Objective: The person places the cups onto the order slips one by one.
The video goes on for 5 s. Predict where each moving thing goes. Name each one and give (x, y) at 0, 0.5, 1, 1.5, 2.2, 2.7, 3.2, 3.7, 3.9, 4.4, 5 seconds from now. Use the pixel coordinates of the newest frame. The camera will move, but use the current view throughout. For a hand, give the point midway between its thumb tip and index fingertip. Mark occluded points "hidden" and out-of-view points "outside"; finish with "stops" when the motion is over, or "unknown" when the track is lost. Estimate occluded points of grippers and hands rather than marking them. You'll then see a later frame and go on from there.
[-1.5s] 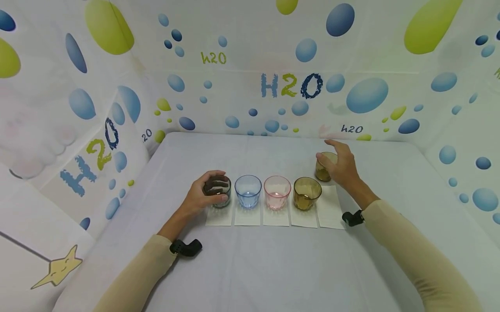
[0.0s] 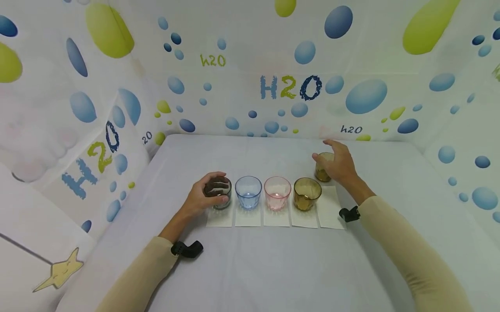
right hand: (309, 148) (308, 151) (308, 153) (308, 155) (310, 161) (310, 160) (310, 160) (311, 160) (312, 160) (313, 161) (311, 164)

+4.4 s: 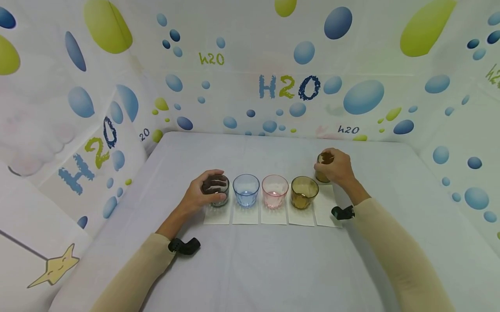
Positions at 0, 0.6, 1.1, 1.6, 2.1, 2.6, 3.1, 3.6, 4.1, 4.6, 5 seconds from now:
amber translucent cup: (325, 167) (324, 170) (326, 173) (327, 177) (328, 180) (328, 182) (328, 185) (328, 189) (328, 192) stops
right hand: (310, 161) (309, 164) (309, 167) (310, 172) (311, 174) (312, 176) (311, 180) (311, 183) (310, 187) stops

